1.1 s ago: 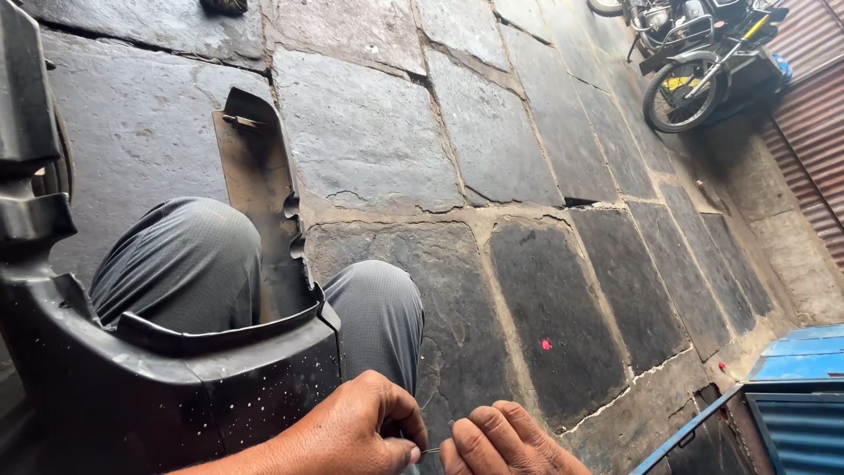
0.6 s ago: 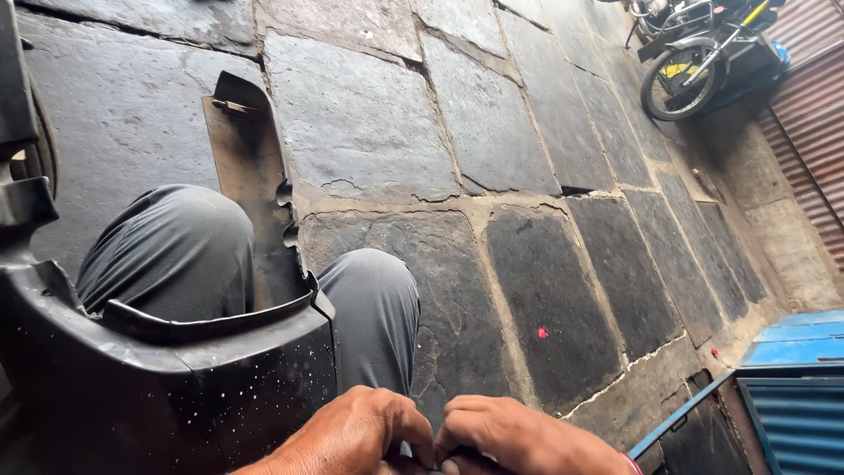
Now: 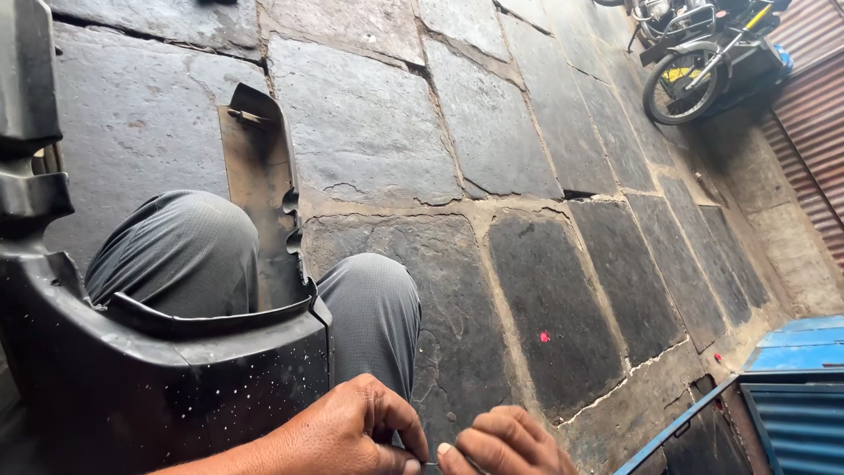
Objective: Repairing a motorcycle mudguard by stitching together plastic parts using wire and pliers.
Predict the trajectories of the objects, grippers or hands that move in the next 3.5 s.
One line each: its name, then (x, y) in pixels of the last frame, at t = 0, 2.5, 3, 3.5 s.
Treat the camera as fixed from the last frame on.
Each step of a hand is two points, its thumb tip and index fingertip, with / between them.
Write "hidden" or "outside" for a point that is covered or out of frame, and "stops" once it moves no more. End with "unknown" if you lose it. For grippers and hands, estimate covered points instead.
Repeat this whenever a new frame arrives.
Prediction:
short piece of thin wire: (430, 463) (418, 447) hidden hidden
left hand: (411, 469)/(420, 465) (392, 460)/(398, 455) (385, 457)/(390, 441) (389, 470)/(398, 462)
right hand: (448, 460)/(446, 449) (509, 421)/(529, 418) unknown

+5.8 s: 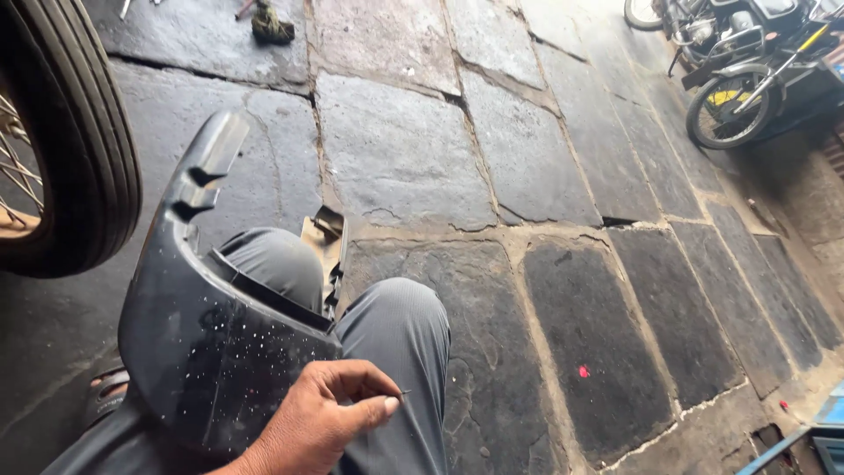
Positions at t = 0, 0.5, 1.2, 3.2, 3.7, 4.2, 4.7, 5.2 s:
short piece of thin wire: (401, 395) (412, 436) (423, 461) hidden hidden (447, 365) hidden hidden
left hand: (389, 408)/(394, 403) (393, 443)/(405, 443) (394, 466)/(409, 460) outside/(371, 466) (386, 448)/(385, 433) (436, 394)/(430, 389) (455, 371)/(447, 371) (408, 354)/(377, 305)

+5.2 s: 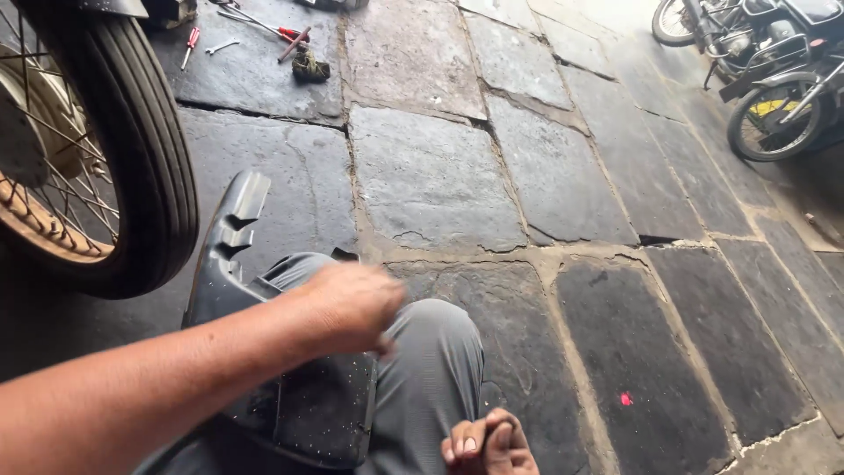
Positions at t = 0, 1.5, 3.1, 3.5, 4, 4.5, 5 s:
black plastic mudguard: (290, 396) (484, 275) (397, 293) (394, 289) (394, 291) (394, 295) (398, 297)
short piece of thin wire: hidden (538, 450) hidden (451, 452) (451, 452) (452, 460) (457, 458)
left hand: (424, 358)/(393, 313) (464, 449)/(485, 348) (452, 379)/(444, 398) (448, 378)/(444, 395) (448, 381)/(435, 411) (447, 389)/(434, 427) (447, 390)/(429, 426)
right hand: (503, 431)/(486, 420) (620, 471)/(615, 449) unknown

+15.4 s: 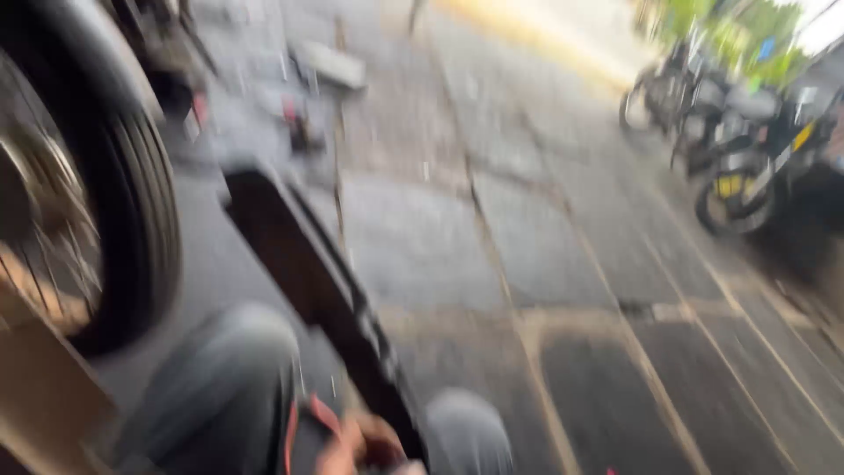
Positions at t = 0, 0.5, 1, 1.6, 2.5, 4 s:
black plastic mudguard: hidden (367, 375) (373, 376) (374, 379) (373, 384) (384, 408)

